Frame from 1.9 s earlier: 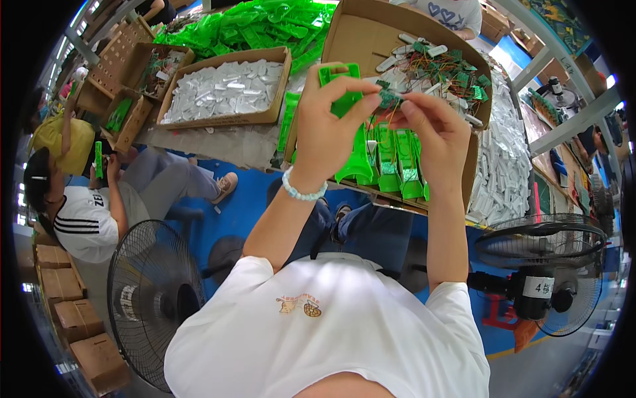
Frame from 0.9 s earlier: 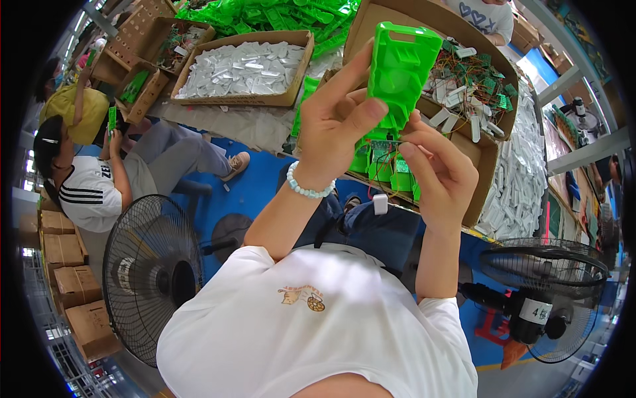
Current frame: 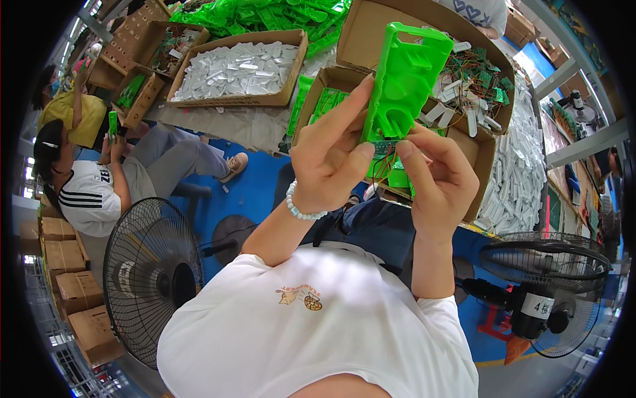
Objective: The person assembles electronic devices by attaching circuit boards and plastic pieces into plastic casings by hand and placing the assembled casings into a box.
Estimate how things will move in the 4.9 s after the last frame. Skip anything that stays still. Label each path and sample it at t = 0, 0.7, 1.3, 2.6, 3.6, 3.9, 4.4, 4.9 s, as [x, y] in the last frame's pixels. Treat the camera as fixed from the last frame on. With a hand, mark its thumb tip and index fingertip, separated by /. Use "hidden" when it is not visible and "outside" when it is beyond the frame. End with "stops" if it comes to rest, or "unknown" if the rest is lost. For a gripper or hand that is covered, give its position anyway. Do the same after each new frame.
green plastic casing: [399, 98] [393, 100] [388, 96] [377, 91] [354, 63] [345, 63] [345, 84] [374, 124]
circuit board with wires: [384, 149] [376, 156] [372, 154] [373, 134] [357, 89] [351, 83] [343, 110] [359, 159]
left hand: [359, 144]/[357, 72] [351, 148]/[349, 82] [349, 149]/[346, 79] [356, 126]/[356, 63] [331, 52]/[353, 22] [324, 50]/[332, 20] [333, 73]/[342, 46] [360, 125]/[375, 92]
right hand: [403, 148]/[406, 134] [398, 155]/[406, 137] [394, 154]/[401, 136] [393, 133]/[393, 111] [381, 150]/[377, 129] [361, 168]/[354, 148] [420, 108]/[423, 98] [411, 84]/[413, 61]

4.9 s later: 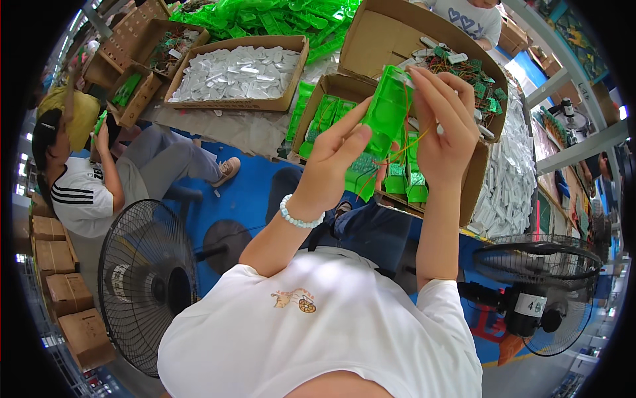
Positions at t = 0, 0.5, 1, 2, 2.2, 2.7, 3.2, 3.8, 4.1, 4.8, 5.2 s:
green plastic casing: [380, 131] [388, 157] [359, 131] [221, 140] [234, 124] [289, 112] [301, 109] [314, 104] [315, 103] [319, 108] [333, 104]
circuit board with wires: [365, 164] [362, 197] [343, 167] [232, 152] [245, 138] [300, 122] hidden hidden hidden hidden hidden
white oval plastic piece: hidden hidden hidden [270, 61] [266, 77] [306, 135] [312, 134] [317, 128] [319, 128] [331, 134] [338, 129]
left hand: [368, 132]/[381, 101] [352, 154]/[389, 128] [337, 133]/[341, 116] [207, 140]/[224, 126] [221, 119]/[234, 105] [277, 94]/[291, 80] [303, 99]/[299, 80] [298, 95]/[308, 78] [299, 98]/[305, 80] [301, 103]/[305, 81] [318, 101]/[314, 78]
right hand: [416, 94]/[420, 74] [407, 102]/[406, 83] [372, 127]/[362, 108] [268, 66]/[265, 53] [270, 79]/[261, 61] [316, 135]/[309, 116] [323, 132]/[319, 116] [326, 127]/[324, 114] [323, 124]/[323, 114] [334, 130]/[336, 123] [339, 124]/[342, 118]

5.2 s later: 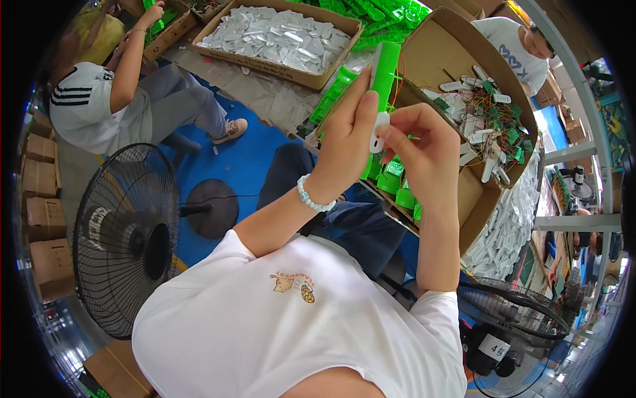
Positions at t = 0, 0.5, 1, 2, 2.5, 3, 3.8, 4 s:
green plastic casing: [381, 104] [352, 82] [343, 90] [467, 202] [461, 196] stops
circuit board with wires: hidden [365, 118] [365, 132] [468, 215] [461, 208] stops
white oval plastic piece: [379, 132] [344, 120] [344, 133] hidden hidden hidden hidden hidden
left hand: [369, 96]/[368, 71] [311, 72]/[383, 96] [307, 93]/[379, 87] [287, 120]/[300, 112] [312, 116]/[319, 117] [293, 36]/[296, 34] [343, 69]/[349, 68] [343, 67]/[352, 66]
right hand: [383, 129]/[388, 123] [362, 149]/[393, 116] [356, 155]/[392, 117] [458, 224]/[475, 222] [455, 223]/[466, 211] [455, 224]/[466, 213] [450, 217]/[461, 206] [454, 215]/[465, 206]

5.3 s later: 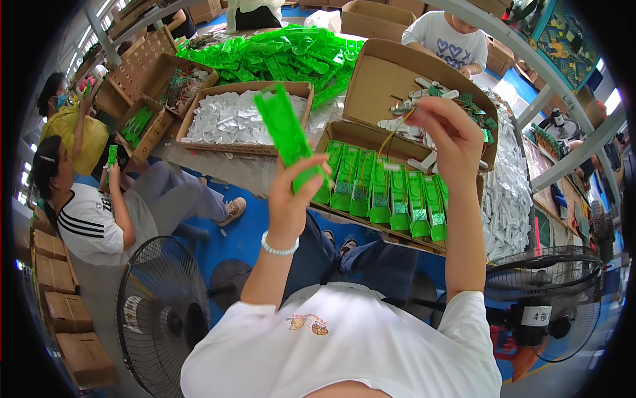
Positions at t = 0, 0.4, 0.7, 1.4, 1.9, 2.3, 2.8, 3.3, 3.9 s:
green plastic casing: [292, 141] [358, 120] [349, 131] [378, 207] [377, 214] [381, 215] [376, 218] [378, 221] [362, 216]
circuit board with wires: [405, 109] [398, 179] [402, 194] [370, 245] [365, 242] [369, 242] [368, 249] [370, 251] [363, 238]
left hand: [324, 182]/[325, 161] [384, 190]/[392, 170] [385, 196]/[386, 181] [362, 229]/[368, 196] [352, 237]/[360, 212] [359, 238]/[363, 215] [356, 243]/[359, 220] [359, 247]/[359, 221] [341, 232]/[352, 204]
right hand: [422, 116]/[420, 106] [418, 186]/[414, 175] [416, 204]/[413, 194] [387, 248]/[385, 241] [377, 245]/[379, 239] [380, 243]/[384, 237] [377, 251]/[382, 229] [379, 251]/[381, 232] [360, 277]/[361, 264]

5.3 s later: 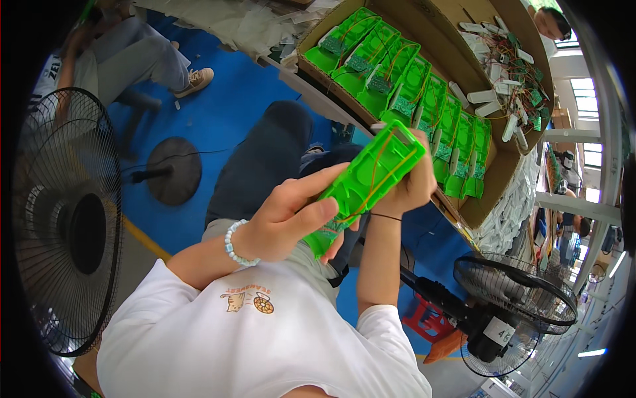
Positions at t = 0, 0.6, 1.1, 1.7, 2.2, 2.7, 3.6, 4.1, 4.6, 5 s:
green plastic casing: [366, 187] [360, 159] [270, 106] [197, 110] [231, 51] [301, 78] [352, 114] [353, 107] [360, 116] [337, 107]
circuit board with wires: [336, 219] [341, 184] [261, 141] [201, 137] [234, 78] [301, 106] hidden hidden hidden [336, 139]
white oval plastic piece: hidden hidden hidden hidden outside [322, 113] [361, 148] [345, 138] [350, 148] [317, 135]
left hand: [332, 204]/[364, 171] [339, 171]/[343, 170] [248, 115]/[277, 94] [181, 120]/[204, 101] [206, 51]/[247, 32] [295, 65]/[307, 39] [352, 105]/[359, 82] [341, 109]/[345, 82] [348, 124]/[351, 94] [312, 96]/[359, 102]
right hand: [375, 143]/[392, 129] [362, 152]/[369, 132] [329, 36]/[331, 18] outside outside [330, 114]/[345, 83] [370, 152]/[386, 132] [353, 140]/[359, 125] [357, 145]/[361, 139] [352, 161]/[381, 138]

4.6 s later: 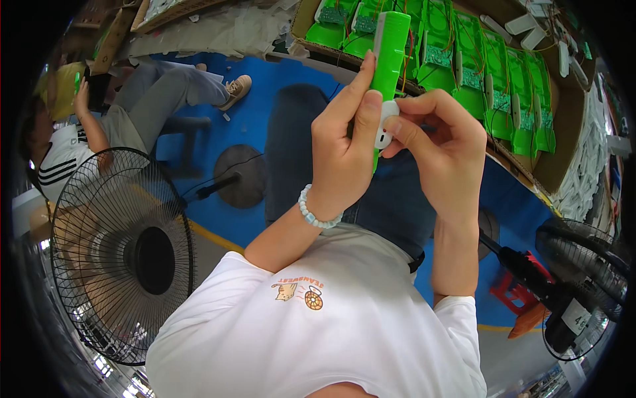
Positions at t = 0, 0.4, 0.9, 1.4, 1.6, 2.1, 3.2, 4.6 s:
green plastic casing: [386, 85] [352, 83] [317, 79] [436, 86] [566, 113] [553, 93] [558, 125] [554, 122]
circuit board with wires: hidden [362, 120] [347, 131] [440, 132] [556, 152] [552, 120] [552, 145] [549, 142]
white oval plastic piece: [386, 124] [339, 121] [320, 131] [424, 128] [546, 137] [545, 107] [542, 130] [536, 131]
left hand: [373, 98]/[368, 61] [317, 81]/[376, 68] [285, 107]/[352, 81] [356, 114]/[364, 75] [326, 131]/[333, 111] [324, 123]/[330, 110] [361, 27]/[368, 7] [359, 30]/[363, 12]
right hand: [392, 120]/[395, 111] [388, 141]/[415, 105] [338, 150]/[371, 104] [425, 150]/[461, 124] [536, 149]/[565, 149] [547, 119]/[562, 125] [554, 147]/[569, 138] [547, 148]/[561, 136]

